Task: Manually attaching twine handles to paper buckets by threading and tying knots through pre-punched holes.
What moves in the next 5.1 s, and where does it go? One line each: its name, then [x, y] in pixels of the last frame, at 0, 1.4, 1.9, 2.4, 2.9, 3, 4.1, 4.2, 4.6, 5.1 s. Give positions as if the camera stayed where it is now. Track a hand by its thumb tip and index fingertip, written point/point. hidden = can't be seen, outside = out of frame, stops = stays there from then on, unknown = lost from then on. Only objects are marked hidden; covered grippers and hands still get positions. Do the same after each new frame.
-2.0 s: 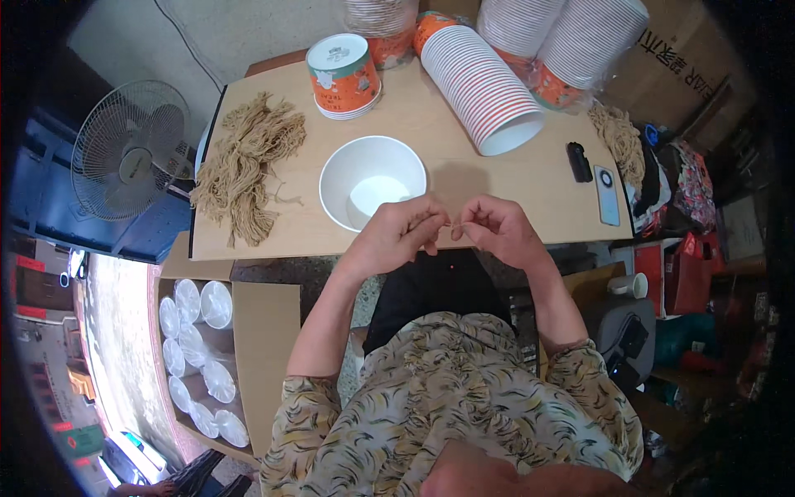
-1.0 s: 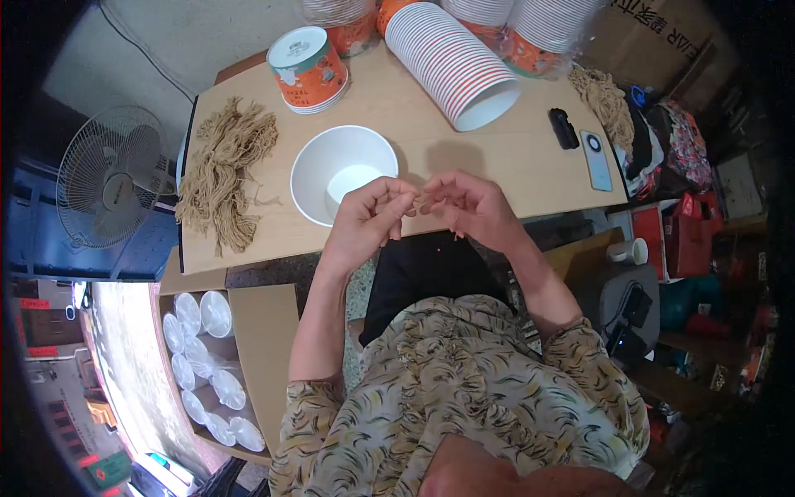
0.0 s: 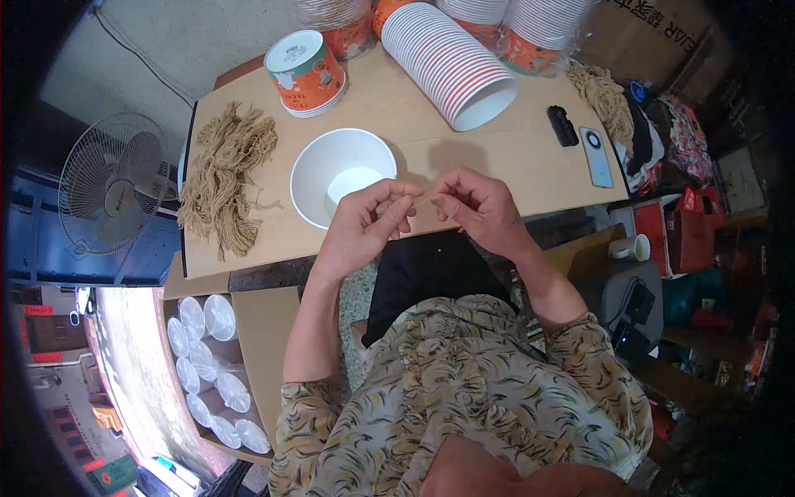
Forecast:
piece of tan twine: [429, 194] [404, 201] [399, 210] [402, 213] [396, 203] [395, 198] [399, 207] [399, 209] [408, 212] [410, 214]
left hand: [408, 200]/[418, 196] [394, 216]/[398, 208] [393, 219]/[388, 200] [388, 219]/[388, 208] [381, 212]/[382, 208] [384, 210]/[383, 207] [391, 219]/[392, 211] [392, 220]/[394, 211] [401, 224]/[401, 214] [402, 221]/[404, 217]
right hand: [438, 200]/[437, 197] [410, 197]/[407, 202] [401, 201]/[399, 208] [402, 204]/[406, 214] [413, 215]/[409, 207] [408, 225]/[402, 207] [409, 220]/[413, 216] [408, 221]/[412, 217] [413, 213]/[412, 216] [422, 198]/[417, 203]

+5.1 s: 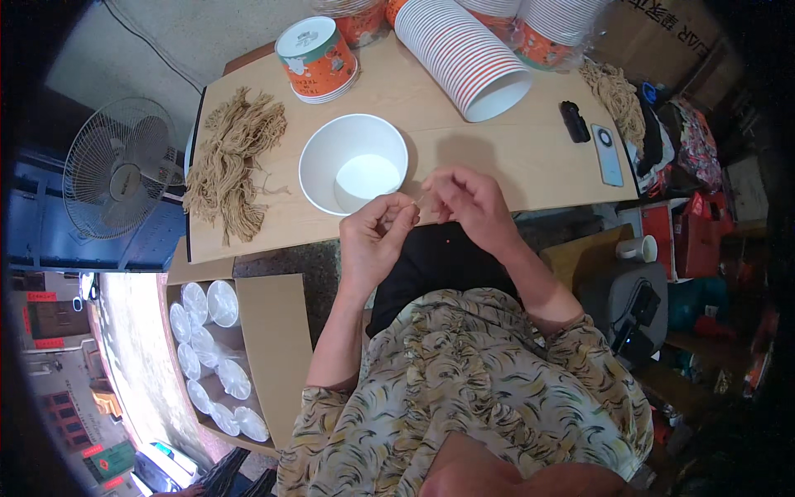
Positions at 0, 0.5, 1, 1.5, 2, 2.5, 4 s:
left hand: [412, 209]/[414, 205] [413, 213]/[413, 207] [409, 219]/[408, 213] [409, 217]/[408, 211] [409, 217]/[408, 212] [410, 218]/[409, 212] [228, 333]/[221, 329]
right hand: [433, 185]/[428, 191] [423, 205]/[417, 203] [424, 214]/[423, 214] [420, 206]/[416, 208] [430, 199]/[428, 210] [422, 208]/[420, 211] [425, 197]/[426, 204]

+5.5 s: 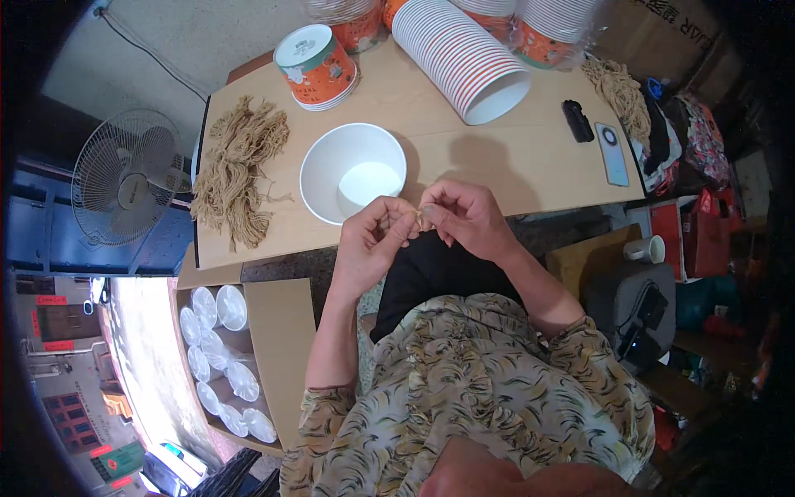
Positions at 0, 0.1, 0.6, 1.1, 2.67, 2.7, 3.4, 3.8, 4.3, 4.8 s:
paper bucket with white interior: [353, 174] [353, 174] [353, 174] [353, 174] [356, 184] [355, 182] [326, 176] stops
piece of tan twine: [422, 216] [421, 217] [420, 195] [423, 192] [461, 197] [461, 195] [436, 137] [419, 209] [408, 216] [405, 211]
left hand: [413, 216]/[415, 217] [412, 216]/[415, 217] [409, 202]/[416, 196] [410, 202]/[417, 194] [369, 233]/[363, 211] [366, 233]/[360, 211] [438, 231]/[443, 229] [426, 271]/[426, 266] [420, 274]/[418, 270] [412, 279]/[415, 280]
right hand: [427, 209]/[426, 212] [427, 208]/[426, 213] [428, 191]/[425, 194] [436, 179]/[432, 181] [554, 172]/[545, 175] [553, 170]/[543, 171] [476, 155]/[464, 159] [447, 228]/[438, 213] [429, 276]/[432, 270] [429, 277]/[433, 276]

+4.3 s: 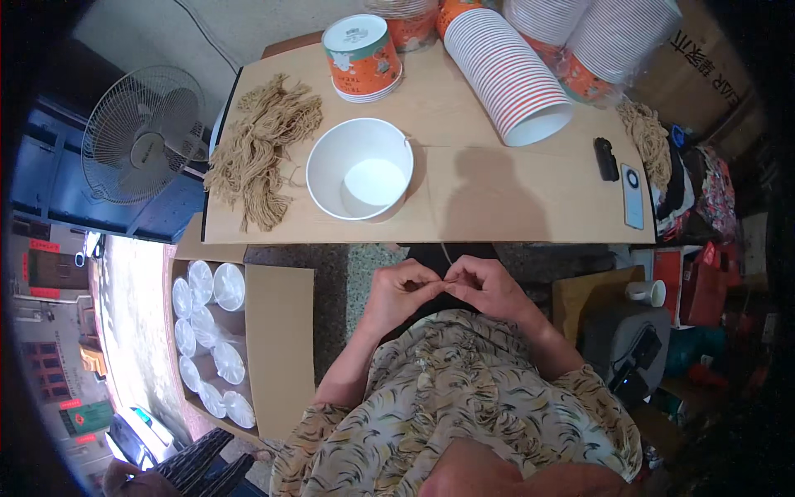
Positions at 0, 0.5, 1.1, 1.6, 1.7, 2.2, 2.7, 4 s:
paper bucket with white interior: [360, 170] [360, 170] [360, 170] [350, 170] [352, 172] [399, 200] [410, 213] [420, 211]
piece of tan twine: [437, 225] [435, 220] [433, 150] [381, 161] [383, 160] [417, 190] [420, 203] [425, 205]
left hand: [440, 285]/[438, 280] [430, 289]/[433, 290] [316, 209]/[317, 190] [343, 220]/[345, 210] [350, 224]/[353, 215] [388, 261]/[397, 249] [399, 275]/[406, 256] [405, 273]/[414, 261]
right hand: [449, 288]/[452, 282] [448, 289]/[451, 288] [441, 128]/[440, 124] [429, 197]/[428, 194] [437, 210]/[438, 207] [438, 244]/[443, 242] [436, 253]/[441, 252] [438, 252]/[445, 259]

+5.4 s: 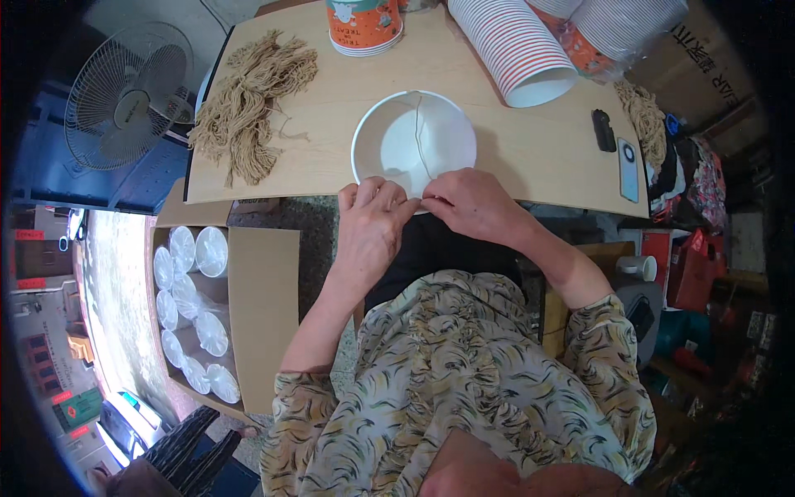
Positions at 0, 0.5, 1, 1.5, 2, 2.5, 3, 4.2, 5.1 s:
paper bucket with white interior: [414, 152] [392, 134] [391, 130] [410, 117] [412, 125] [422, 122] [418, 124] [420, 127] [423, 131]
piece of tan twine: [419, 144] [393, 134] [391, 130] [423, 127] [416, 129] [439, 124] [426, 146] [422, 128] [421, 124]
left hand: [402, 218]/[416, 204] [394, 199]/[411, 182] [396, 194]/[410, 176] [391, 170]/[396, 158] [398, 177]/[401, 167] [408, 134]/[411, 135] [414, 142]/[420, 145] [409, 129]/[417, 144] [404, 133]/[405, 133]
right hand: [428, 206]/[433, 202] [433, 194]/[429, 186] [422, 185]/[415, 186] [461, 150]/[461, 145] [447, 155]/[446, 152] [421, 182]/[423, 177] [426, 137]/[428, 139] [436, 123]/[441, 129] [430, 111]/[431, 115]

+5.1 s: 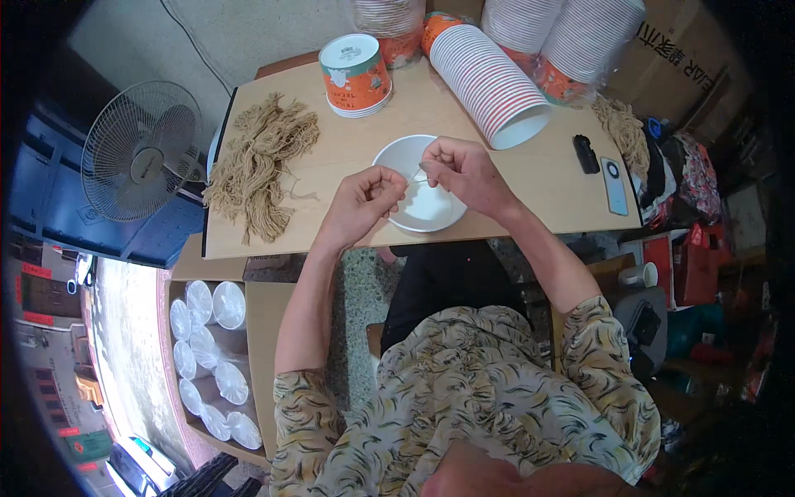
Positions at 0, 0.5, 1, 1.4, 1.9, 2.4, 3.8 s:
paper bucket with white interior: [420, 184] [429, 182] [431, 186] [432, 188] [436, 192] [438, 192] [445, 203]
piece of tan twine: [417, 178] [415, 181] [415, 185] [417, 190] [418, 191] [417, 192] [426, 199]
left hand: [404, 187]/[405, 186] [408, 189]/[406, 183] [410, 192]/[406, 182] [410, 194]/[404, 187] [404, 190]/[405, 185] [409, 197]/[411, 192] [422, 203]/[420, 198]
right hand: [424, 165]/[426, 168] [416, 173]/[420, 181] [416, 176]/[422, 185] [417, 181]/[425, 190] [430, 193]/[428, 183] [426, 200]/[427, 193] [435, 198]/[424, 193]

